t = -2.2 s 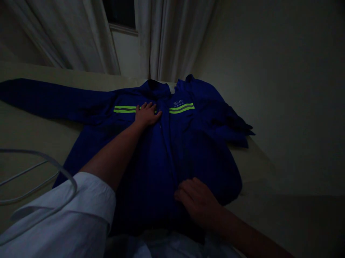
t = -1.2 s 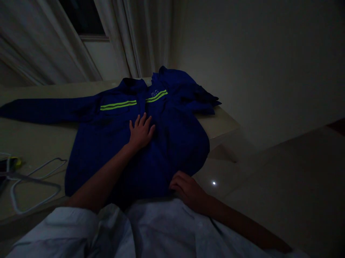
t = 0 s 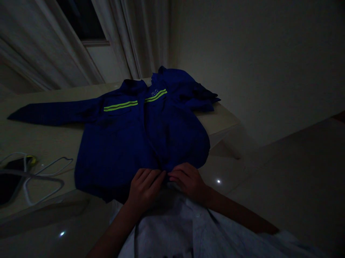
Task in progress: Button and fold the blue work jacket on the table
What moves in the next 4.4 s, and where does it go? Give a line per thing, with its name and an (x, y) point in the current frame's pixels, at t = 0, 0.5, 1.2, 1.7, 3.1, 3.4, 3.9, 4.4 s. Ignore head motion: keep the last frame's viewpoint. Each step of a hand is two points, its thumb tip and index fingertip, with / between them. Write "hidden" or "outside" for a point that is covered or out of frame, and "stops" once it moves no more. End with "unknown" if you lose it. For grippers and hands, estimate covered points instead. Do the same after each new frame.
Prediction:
left hand: (162, 178)/(167, 173) (161, 178)/(166, 173) (158, 176)/(164, 172) (160, 176)/(164, 173) (160, 190)/(166, 187) (169, 198)/(170, 198) (164, 180)/(162, 189) (166, 186)/(166, 189)
right hand: (170, 180)/(169, 175) (168, 182)/(167, 175) (170, 179)/(167, 177) (170, 179)/(168, 179) (169, 181)/(167, 180) (169, 179)/(168, 180) (166, 181)/(166, 179) (164, 174)/(165, 172)

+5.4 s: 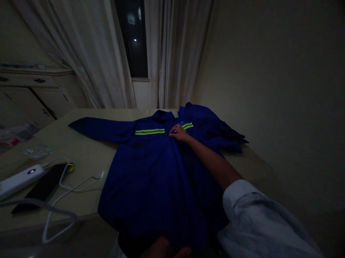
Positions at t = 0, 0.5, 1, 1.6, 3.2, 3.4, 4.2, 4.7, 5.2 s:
blue work jacket with reflective stripes: (166, 166) (164, 167) (167, 164) (170, 165) (171, 166) (171, 165) (170, 162) (166, 154) (167, 153)
right hand: (170, 135)/(170, 134) (167, 124)/(167, 124) (166, 144)/(165, 136) (191, 227)/(190, 217) (184, 234)/(179, 232) (184, 235)/(179, 231) (173, 127)/(176, 127) (164, 121)/(163, 120) (164, 124)/(163, 125)

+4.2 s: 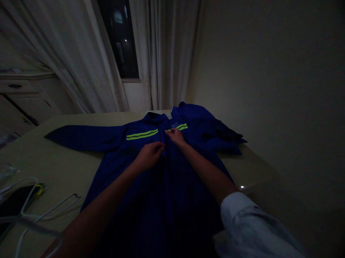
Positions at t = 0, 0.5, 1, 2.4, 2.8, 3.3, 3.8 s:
blue work jacket with reflective stripes: (163, 172) (160, 160) (160, 160) (160, 161) stops
left hand: (166, 148)/(167, 150) (159, 139)/(157, 132) (159, 140)/(157, 133) (158, 140)/(157, 135) (156, 141)/(157, 134) (155, 137)/(155, 133) (149, 135)/(148, 130)
right hand: (166, 131)/(169, 131) (156, 124)/(155, 123) (157, 128)/(155, 128) (158, 129)/(155, 128) (157, 129)/(154, 129) (163, 129)/(160, 124) (170, 143)/(169, 134)

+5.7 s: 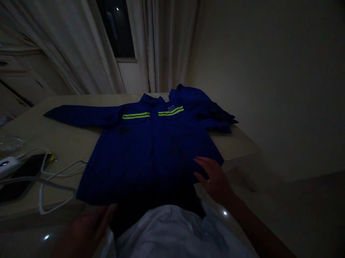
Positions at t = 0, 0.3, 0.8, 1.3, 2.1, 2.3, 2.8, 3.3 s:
blue work jacket with reflective stripes: (153, 147) (153, 146) (156, 139) (156, 139) (156, 136) (156, 135) (156, 138) (156, 138)
left hand: (124, 209)/(124, 209) (160, 146)/(159, 138) (153, 115)/(151, 114) (148, 99)/(146, 96) (157, 102)/(155, 103) (158, 101)/(156, 100) (152, 99)/(149, 95) (143, 96)/(143, 98)
right hand: (196, 172)/(195, 158) (158, 137)/(155, 127) (160, 108)/(162, 107) (159, 104)/(160, 101) (158, 102)/(160, 101) (156, 98)/(158, 99) (159, 100)/(163, 98) (160, 100)/(161, 98)

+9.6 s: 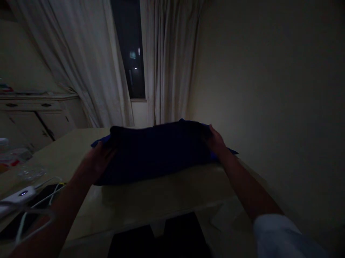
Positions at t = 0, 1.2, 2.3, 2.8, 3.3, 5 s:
blue work jacket with reflective stripes: (157, 152) (152, 204) (200, 142) (200, 143) (185, 151) (110, 128)
folded blue work garment: (231, 152) (231, 152) (231, 152) (207, 159) (184, 166) (106, 132)
right hand: (209, 124)/(201, 126) (212, 180)/(215, 178) (179, 130)/(183, 129) (217, 143)/(220, 143) (199, 169)/(198, 166) (142, 133)/(139, 131)

